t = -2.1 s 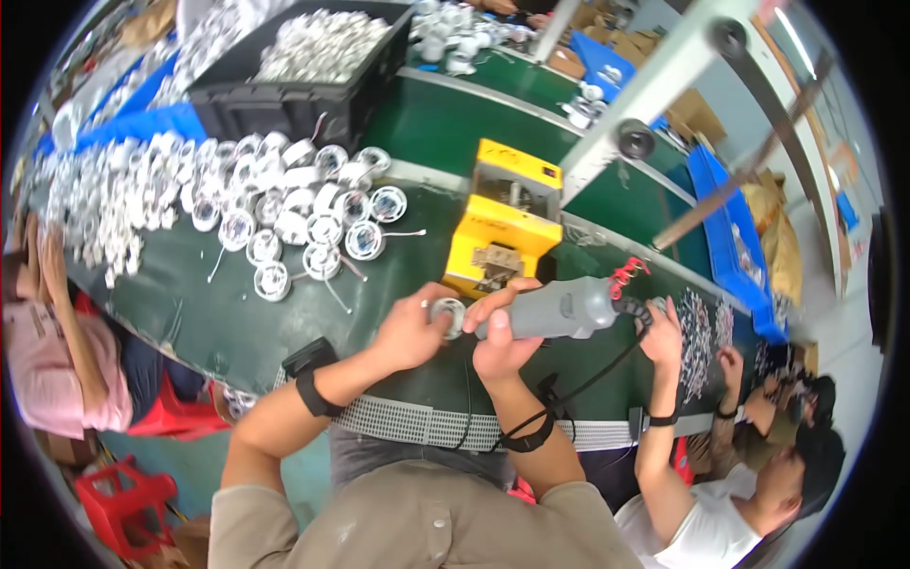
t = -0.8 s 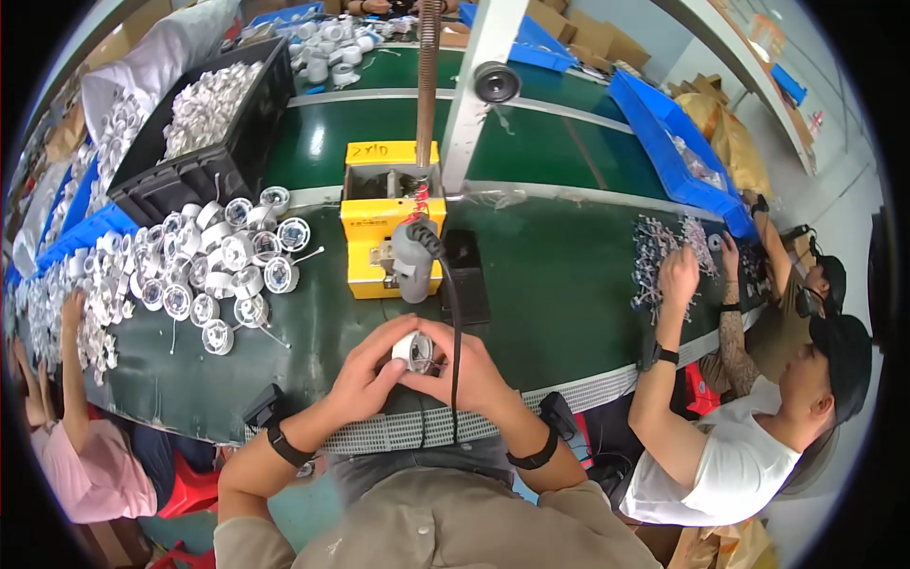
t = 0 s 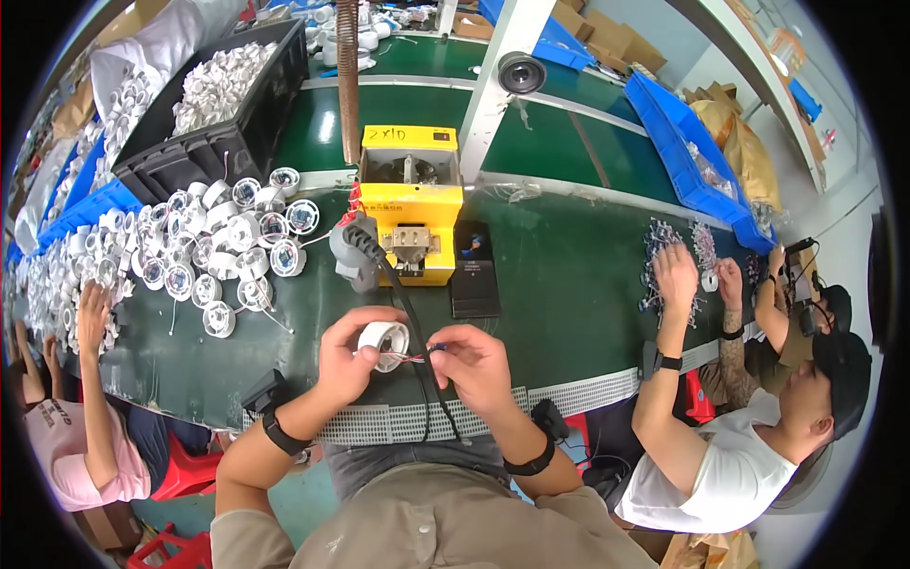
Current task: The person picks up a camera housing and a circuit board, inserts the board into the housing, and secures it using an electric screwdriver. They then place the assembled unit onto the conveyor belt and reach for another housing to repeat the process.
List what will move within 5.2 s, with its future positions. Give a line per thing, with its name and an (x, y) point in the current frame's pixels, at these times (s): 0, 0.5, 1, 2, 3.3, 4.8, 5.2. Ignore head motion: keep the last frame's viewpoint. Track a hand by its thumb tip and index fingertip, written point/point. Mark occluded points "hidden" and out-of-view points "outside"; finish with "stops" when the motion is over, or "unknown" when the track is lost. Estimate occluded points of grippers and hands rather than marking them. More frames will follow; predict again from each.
gray electric screwdriver: (355, 252) (355, 252) (355, 252) (355, 252) (449, 193) (421, 291) (406, 307)
white round camera housing: (384, 346) (396, 338) (402, 348) (420, 339) (410, 329) stops
small wired circuit board: (438, 349) (424, 356) (412, 349) (420, 343) (410, 329) stops
left hand: (377, 354)/(388, 314) (371, 329)/(410, 293) (378, 336)/(415, 320) (418, 351)/(422, 313) (412, 326)/(417, 309) (409, 320)/(417, 306) (409, 316)/(416, 304)
right hand: (432, 358)/(432, 338) (428, 360)/(427, 340) (418, 354)/(423, 338) (430, 343)/(432, 319) (445, 192)/(466, 163) (436, 293)/(447, 248) (414, 314)/(429, 262)

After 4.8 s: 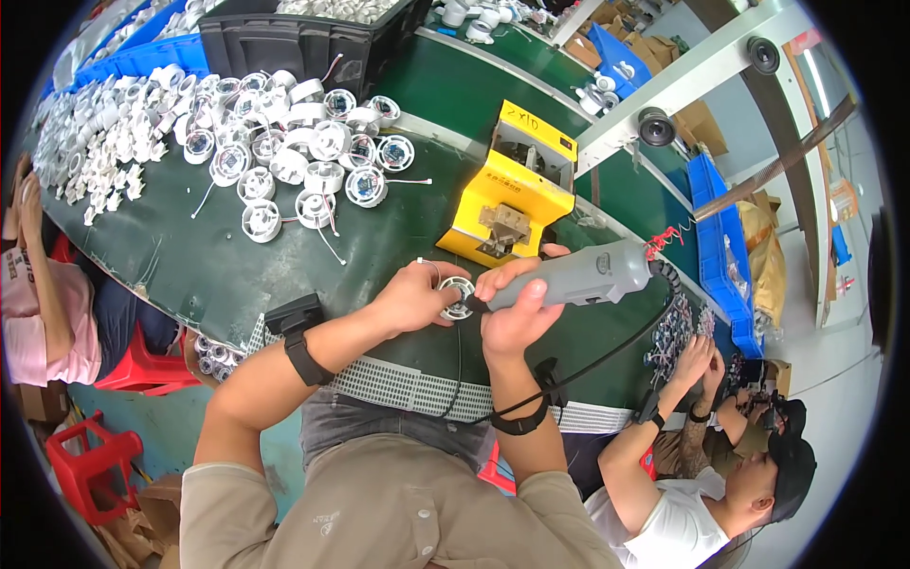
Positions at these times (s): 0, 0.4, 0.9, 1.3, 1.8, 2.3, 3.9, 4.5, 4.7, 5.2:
gray electric screwdriver: (576, 276) (565, 285) (559, 290) (537, 279) (533, 228) stops
white round camera housing: (455, 297) (457, 297) (353, 157) hidden hidden hidden hidden hidden hidden hidden
white round camera housing: hidden hidden hidden (636, 304) (636, 304) (628, 302) (473, 310) stops
small wired circuit board: hidden hidden hidden (667, 332) hidden hidden (503, 319) (490, 318) (485, 316) (502, 321)
left hand: (460, 294)/(468, 283) (462, 291)/(468, 281) (374, 203)/(371, 160) (350, 201)/(332, 159) (314, 194)/(302, 164) (416, 271)/(423, 272) (461, 283)/(491, 284) (463, 290)/(484, 296) (464, 291)/(489, 290) (465, 292)/(499, 269)
right hand: (540, 281)/(549, 244) (516, 293)/(530, 249) (509, 293)/(531, 253) (488, 280)/(511, 242) (481, 264)/(536, 219) (611, 305)/(640, 292) (481, 321)/(482, 310) (475, 322)/(470, 321) (468, 322)/(468, 318) (470, 322)/(495, 304)

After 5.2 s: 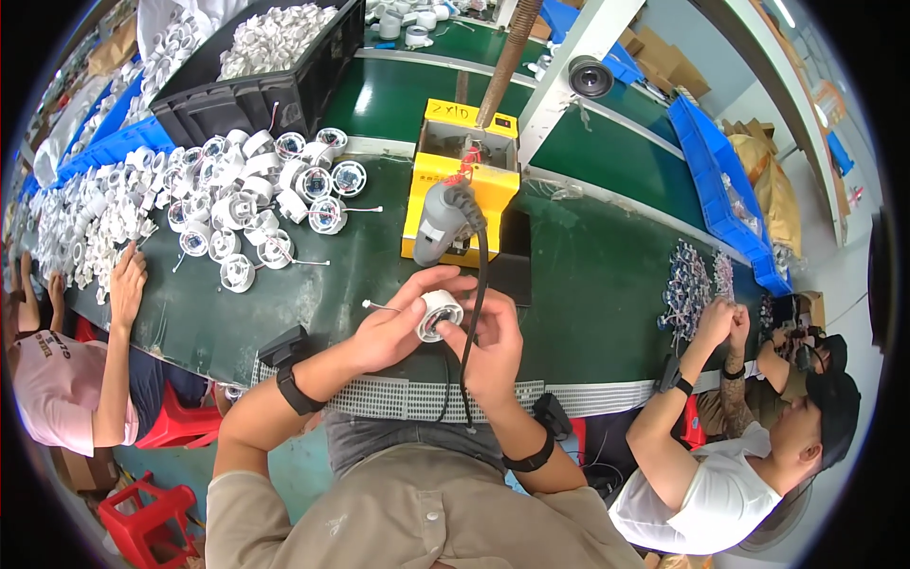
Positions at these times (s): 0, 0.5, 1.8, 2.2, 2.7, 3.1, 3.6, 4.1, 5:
gray electric screwdriver: (442, 222) (442, 222) (536, 180) (518, 204) (489, 242) (484, 241) (476, 248) (492, 276) (437, 230)
white round camera housing: (438, 314) (433, 308) (427, 293) (424, 291) (426, 292) (426, 292) (424, 292) (417, 294) hidden
small wired circuit board: (439, 321) (430, 309) (415, 293) (411, 292) (411, 294) (410, 293) (406, 294) hidden hidden
left hand: (419, 298)/(457, 267) (438, 306)/(450, 277) (427, 289)/(434, 273) (426, 287)/(434, 272) (427, 285)/(435, 272) (428, 286)/(436, 271) (430, 283)/(440, 275) (419, 284)/(423, 274) (329, 221)/(324, 200)
right hand: (443, 325)/(464, 301) (457, 293)/(475, 262) (506, 182)/(522, 153) (493, 210)/(504, 183) (471, 250)/(479, 214) (467, 250)/(475, 214) (457, 263)/(465, 224) (449, 282)/(473, 237) (403, 255)/(429, 213)

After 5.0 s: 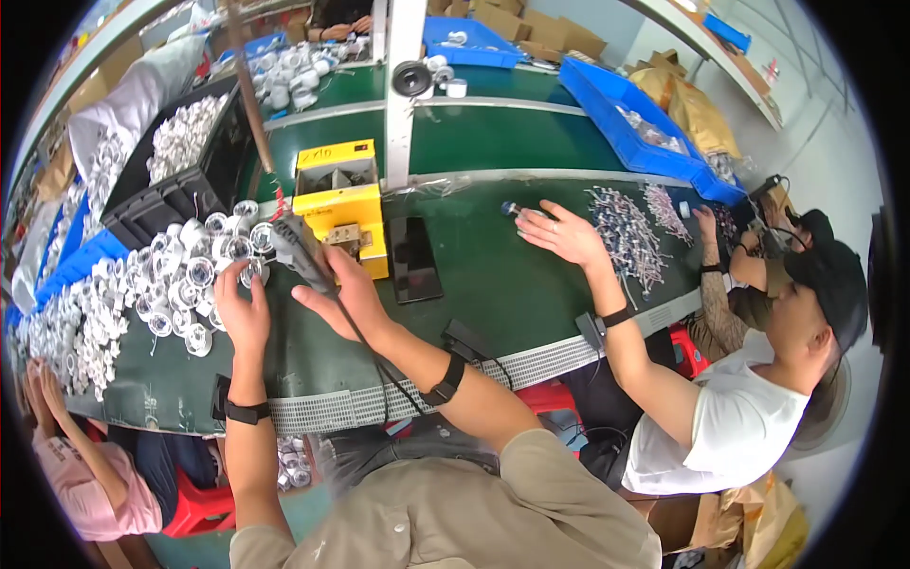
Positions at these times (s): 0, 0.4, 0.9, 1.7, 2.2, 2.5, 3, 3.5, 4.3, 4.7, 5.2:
gray electric screwdriver: (301, 253) (306, 245) (306, 245) (306, 245) (306, 245) (306, 245) (306, 245) (306, 245) (374, 179) (373, 178) (378, 225)
white round camera housing: (532, 220) (503, 216) (433, 292) (365, 328) (343, 321) (352, 328) (347, 335) (358, 334) (341, 320) stops
small wired circuit board: (509, 208) hidden hidden (373, 326) (360, 313) (358, 319) (339, 331) (343, 331) (328, 319) stops
left hand: (253, 279)/(245, 263) (282, 303)/(283, 295) (391, 350)/(390, 307) (363, 324)/(393, 299) (326, 304)/(363, 296) (331, 301)/(376, 303) (315, 302)/(376, 310) (374, 334)/(376, 307) (351, 318)/(361, 302) (350, 315)/(360, 302) (348, 309)/(357, 299)
right hand: (302, 285)/(316, 245) (493, 222)/(515, 198) (441, 296)/(449, 274) (413, 322)/(405, 307) (387, 325)/(376, 316) (378, 337)/(374, 323) (366, 345)/(370, 324) (377, 333)/(375, 312) (354, 200)/(377, 160) (346, 196)/(363, 168) (342, 250)/(358, 214)

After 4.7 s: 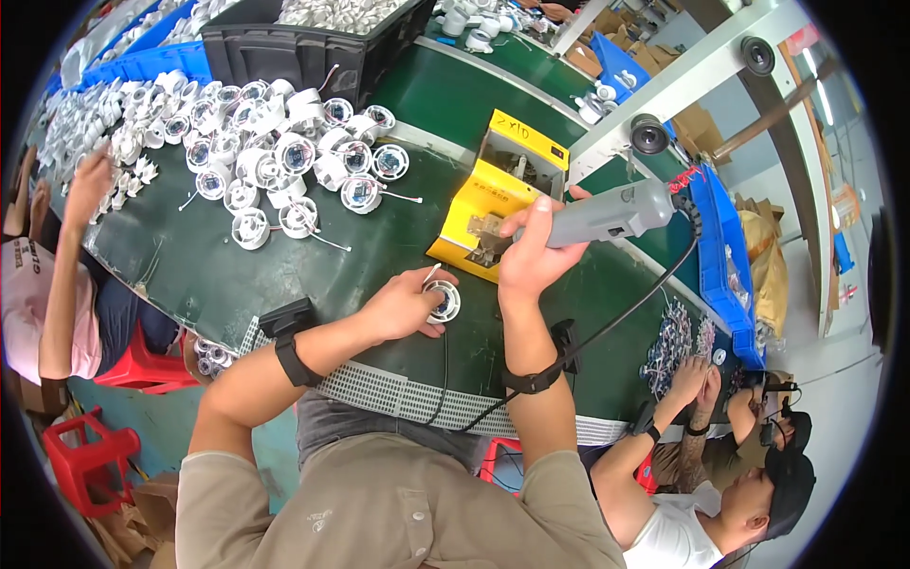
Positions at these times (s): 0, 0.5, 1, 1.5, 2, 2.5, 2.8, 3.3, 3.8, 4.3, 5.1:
gray electric screwdriver: (600, 218) (575, 264) (546, 259) (534, 259) (530, 262) (506, 232) stops
white round camera housing: (439, 300) (441, 295) (440, 296) (438, 295) (358, 197) hidden hidden hidden hidden hidden hidden
white round camera housing: hidden hidden hidden hidden (642, 306) (642, 306) (626, 300) (469, 326) (449, 320) (463, 323) (465, 328)
small wired circuit board: hidden hidden hidden hidden (638, 285) (638, 285) (626, 280) (485, 284) (489, 329) (492, 339) (466, 333)
left hand: (442, 295)/(454, 286) (444, 289)/(453, 281) (447, 285)/(455, 282) (446, 282)/(452, 279) (370, 213)/(347, 182) (390, 245)/(371, 249) (424, 324)/(406, 316) (459, 357)/(487, 333) (446, 338)/(460, 299) (442, 318)/(474, 285) (460, 347)/(484, 290)
right hand: (543, 200)/(570, 185) (511, 251)/(540, 224) (487, 256)/(515, 227) (472, 264)/(495, 231) (460, 266)/(488, 239) (593, 249)/(614, 243) (611, 302)/(634, 294) (459, 336)/(481, 295) (474, 341)/(491, 303) (474, 343)/(481, 328) (464, 331)/(479, 318)

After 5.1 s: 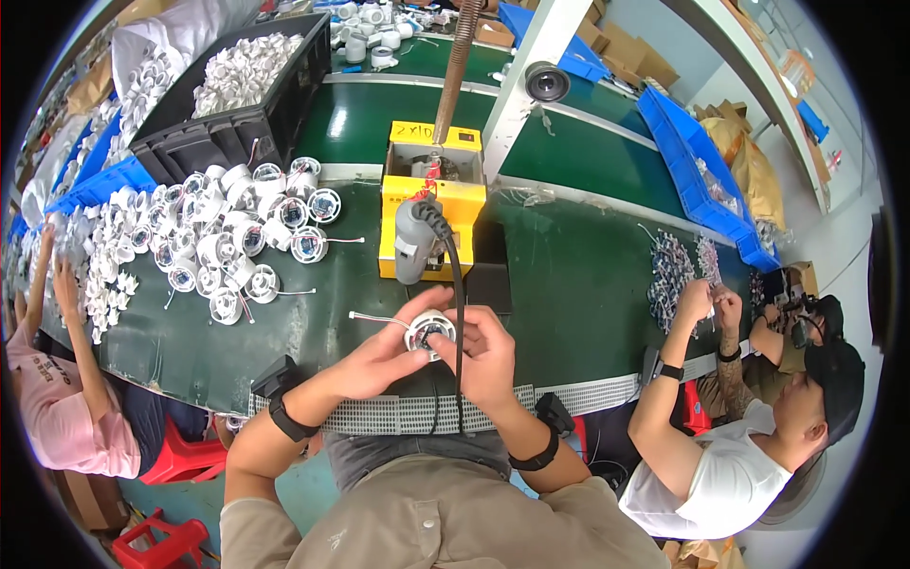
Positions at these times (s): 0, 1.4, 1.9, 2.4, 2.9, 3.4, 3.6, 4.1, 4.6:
gray electric screwdriver: (415, 239) (510, 188) (504, 193) (479, 243) (473, 246) (448, 256) (401, 238) stops
white round camera housing: (429, 334) (409, 306) (409, 306) (408, 306) (409, 307) (367, 281) (264, 228) hidden hidden
small wired circuit board: (431, 339) (406, 307) (407, 307) (406, 307) (407, 307) (365, 283) hidden hidden hidden
left hand: (429, 354)/(440, 293) (412, 300)/(418, 289) (411, 299)/(417, 290) (411, 296)/(418, 288) (411, 297)/(418, 287) (381, 284)/(361, 257) (315, 257)/(257, 214) (312, 255)/(294, 221) (308, 257)/(303, 223)
right hand: (435, 337)/(445, 320) (480, 188)/(486, 162) (467, 196)/(473, 174) (444, 255)/(447, 223) (436, 264)/(435, 232) (443, 291)/(445, 222) (531, 278)/(519, 209) (729, 515)/outside (752, 496)/outside

